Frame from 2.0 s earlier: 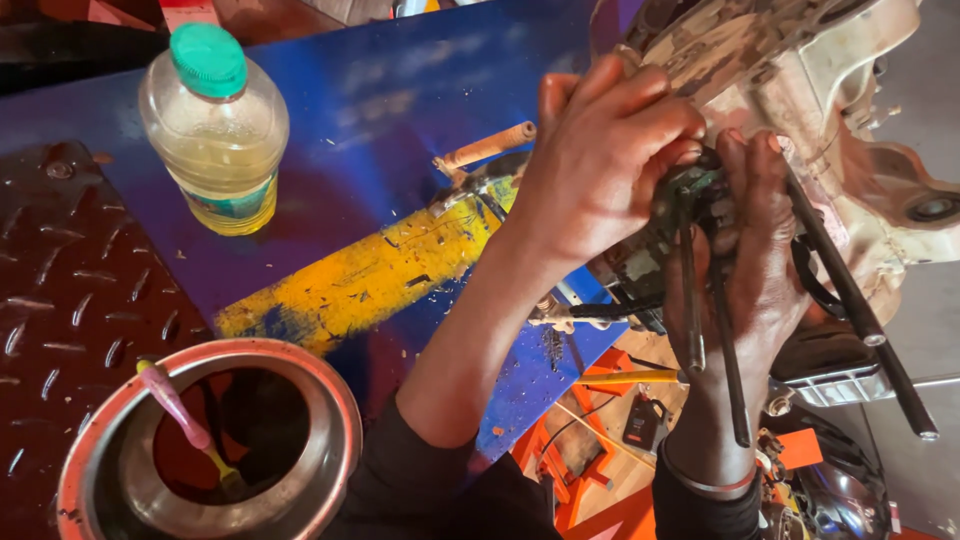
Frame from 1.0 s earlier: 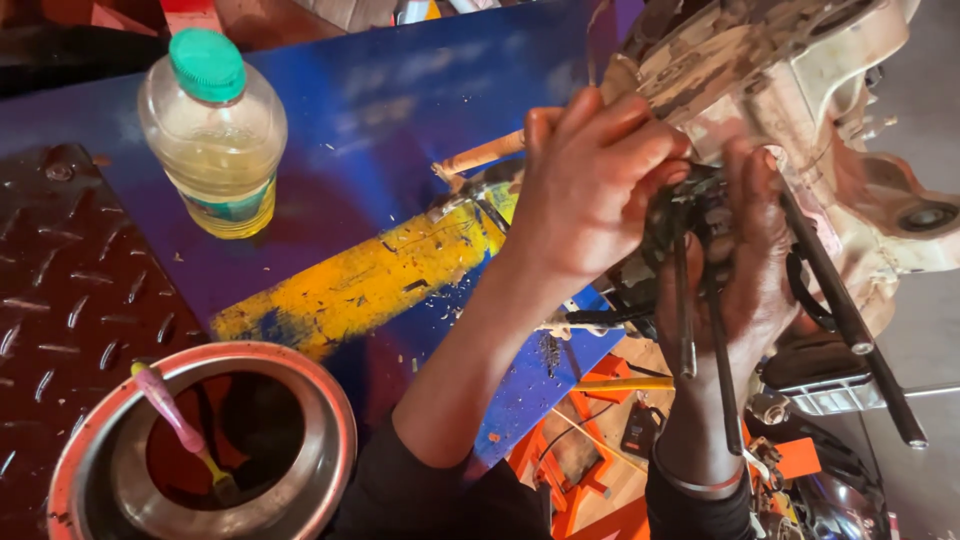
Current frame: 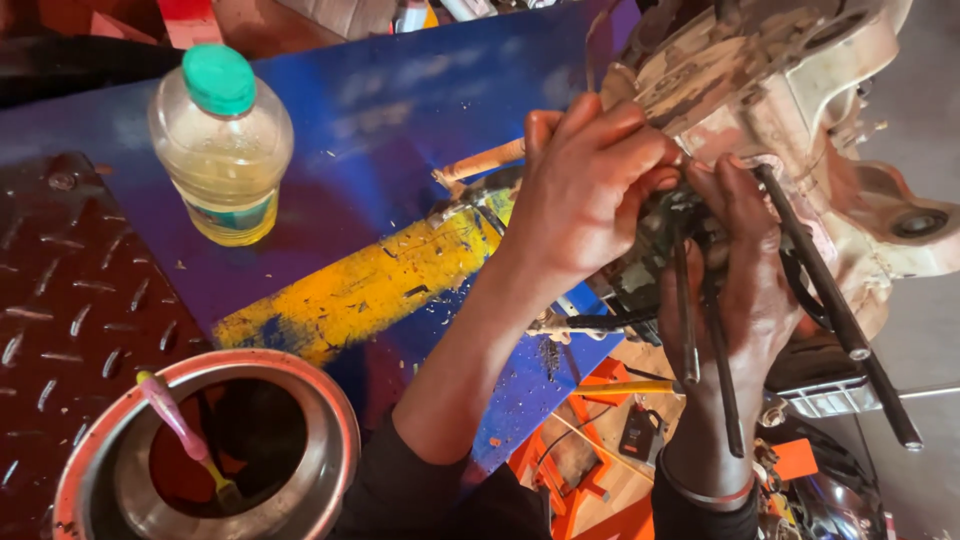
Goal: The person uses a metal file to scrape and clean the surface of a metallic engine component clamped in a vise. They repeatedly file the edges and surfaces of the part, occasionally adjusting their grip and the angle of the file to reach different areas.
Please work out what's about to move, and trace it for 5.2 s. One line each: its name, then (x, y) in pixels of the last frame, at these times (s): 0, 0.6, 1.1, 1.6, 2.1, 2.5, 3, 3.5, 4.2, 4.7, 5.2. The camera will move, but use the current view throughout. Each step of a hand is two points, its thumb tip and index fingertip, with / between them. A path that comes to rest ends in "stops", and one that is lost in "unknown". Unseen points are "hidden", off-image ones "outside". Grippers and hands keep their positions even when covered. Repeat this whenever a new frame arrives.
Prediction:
flat metal file blade: (660, 129) (665, 129) (659, 115) (656, 114) (654, 113) (650, 113) hidden hidden hidden hidden hidden
left hand: (667, 178)/(669, 162) (672, 182)/(670, 169) (684, 170)/(684, 150) (685, 160)/(692, 143) (670, 167)/(677, 156) (662, 172)/(677, 152) (659, 177)/(694, 134) (682, 161)/(684, 138) (678, 151)/(680, 139) (671, 152)/(667, 145) (671, 160)/(678, 146)
right hand: (697, 230)/(741, 168) (707, 228)/(725, 173) (698, 233)/(755, 177) (691, 227)/(753, 172) (694, 228)/(753, 172) (694, 227)/(754, 171) (692, 223)/(760, 159) (688, 223)/(753, 165) (684, 221)/(747, 164) (684, 220)/(744, 165) (687, 223)/(739, 166)

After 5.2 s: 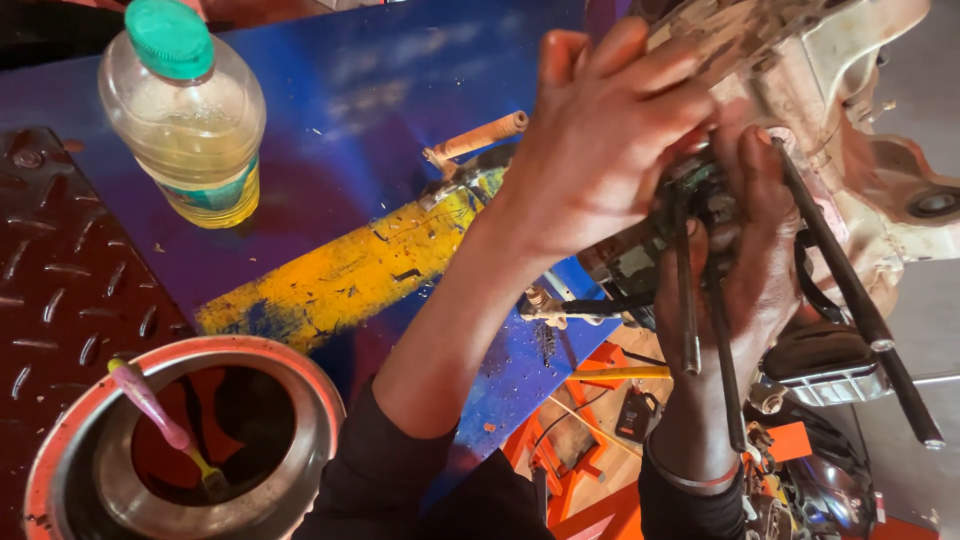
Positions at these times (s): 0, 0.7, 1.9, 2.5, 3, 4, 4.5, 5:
flat metal file blade: hidden (635, 139) (654, 141) (652, 142) (658, 148) (616, 188) (686, 140) (658, 152)
left hand: (685, 145)/(694, 130) (650, 172)/(656, 153) (665, 168)/(667, 152) (658, 170)/(666, 151) (659, 169)/(665, 157) (626, 169)/(629, 168) (679, 139)/(683, 127) (656, 152)/(660, 143)
right hand: (701, 213)/(761, 151) (704, 217)/(708, 154) (701, 216)/(730, 148) (704, 212)/(700, 154) (709, 211)/(719, 155) (700, 214)/(760, 152) (669, 328)/(729, 288) (853, 222)/(885, 180)

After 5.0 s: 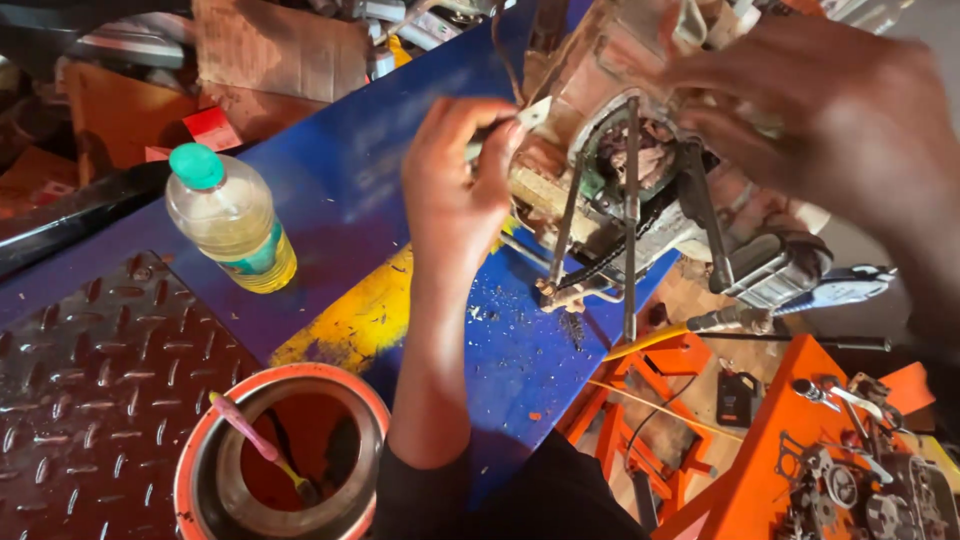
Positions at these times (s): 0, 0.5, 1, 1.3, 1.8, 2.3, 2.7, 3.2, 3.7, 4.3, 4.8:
flat metal file blade: (513, 126) (472, 195) (449, 203) (442, 203) (493, 187) (691, 101) (683, 97) (670, 86) (671, 85) (670, 104) (661, 100)
left hand: (513, 127)/(511, 118) (475, 191)/(469, 189) (449, 204)/(445, 203) (444, 206)/(439, 201) (459, 209)/(455, 187) (685, 171)/(672, 100) (575, 131)/(552, 26) (622, 145)/outside (623, 148)/outside (636, 156)/outside (627, 154)/outside
right hand: (695, 127)/(693, 84) (678, 98)/(640, 84) (711, 213)/(629, 121) (709, 188)/(609, 113) (731, 135)/(694, 107) (757, 37)/(745, 71) (722, 59)/(737, 91) (713, 59)/(714, 84) (710, 54)/(707, 74) (717, 74)/(731, 107) (706, 69)/(718, 98)

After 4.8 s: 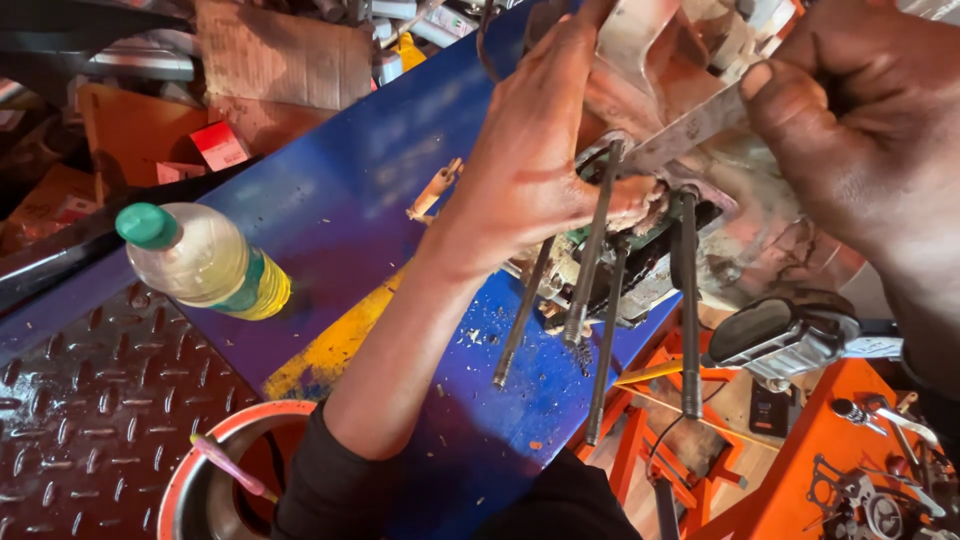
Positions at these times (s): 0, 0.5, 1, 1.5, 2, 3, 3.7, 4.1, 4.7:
flat metal file blade: (702, 123) (716, 121) (725, 128) (730, 131) (729, 120) (733, 121) (719, 107) (695, 84) (772, 61)
left hand: (659, 192)/outside (677, 175)/outside (680, 186)/outside (670, 194)/outside (679, 177)/outside (672, 180)/outside (683, 183)/outside (680, 169)/outside (618, 179)/(596, 21)
right hand: (761, 83)/(779, 117) (776, 81)/(802, 129) (782, 80)/(793, 122) (805, 85)/(833, 138) (799, 65)/(815, 101) (801, 81)/(831, 135) (778, 58)/(793, 92) (696, 145)/(715, 145) (826, 72)/(797, 50)

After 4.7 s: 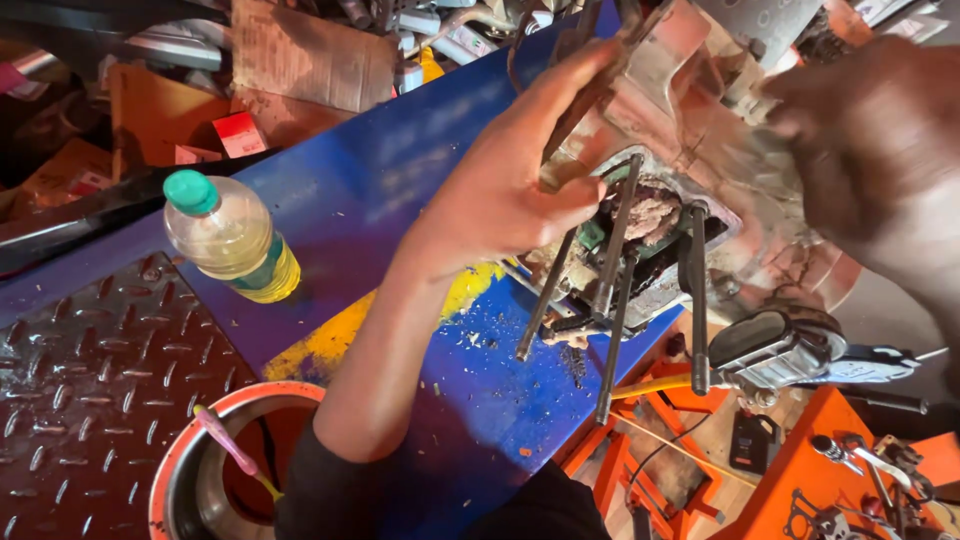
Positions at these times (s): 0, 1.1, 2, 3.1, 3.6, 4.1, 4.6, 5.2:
flat metal file blade: (758, 102) (694, 144) (691, 154) (686, 169) (691, 161) (692, 151) stops
left hand: (611, 195)/(603, 49) (633, 189)/(585, 26) (637, 184)/(580, 21) (634, 193)/(589, 28) (629, 192)/(580, 24) (630, 178)/(571, 21) (629, 177)/(574, 18) (615, 166)/(577, 20)
right hand: (804, 117)/(780, 94) (718, 173)/(661, 161) (716, 182)/(676, 165) (712, 207)/(687, 178) (734, 234)/(661, 169) (742, 193)/(646, 175) (762, 195)/(662, 174) (758, 185)/(656, 168)

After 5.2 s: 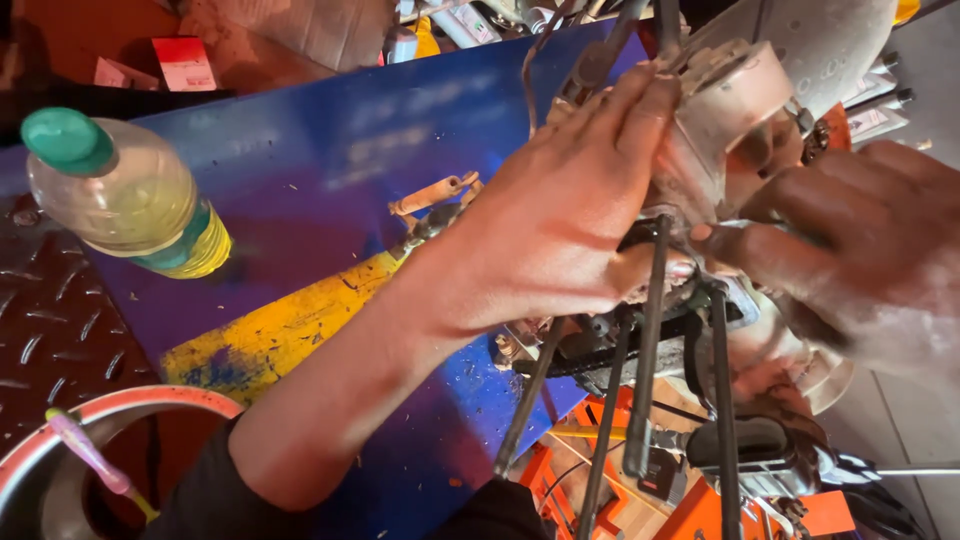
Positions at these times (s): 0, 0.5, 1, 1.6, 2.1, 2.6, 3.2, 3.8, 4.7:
flat metal file blade: (726, 228) (707, 216) (709, 219) (718, 228) (717, 232) (724, 227) (716, 224) (711, 239) (701, 224)
left hand: (657, 238)/(658, 75) (671, 245)/(657, 73) (667, 251)/(658, 82) (663, 252)/(661, 79) (660, 254)/(660, 79) (655, 253)/(661, 83) (661, 253)/(657, 78) (672, 287)/(658, 72) (661, 251)/(652, 72)
right hand: (779, 283)/(688, 244) (775, 283)/(689, 231) (753, 289)/(698, 231) (762, 291)/(706, 240) (760, 295)/(701, 249) (778, 288)/(704, 242) (763, 282)/(714, 239) (755, 305)/(691, 251) (737, 291)/(697, 235)

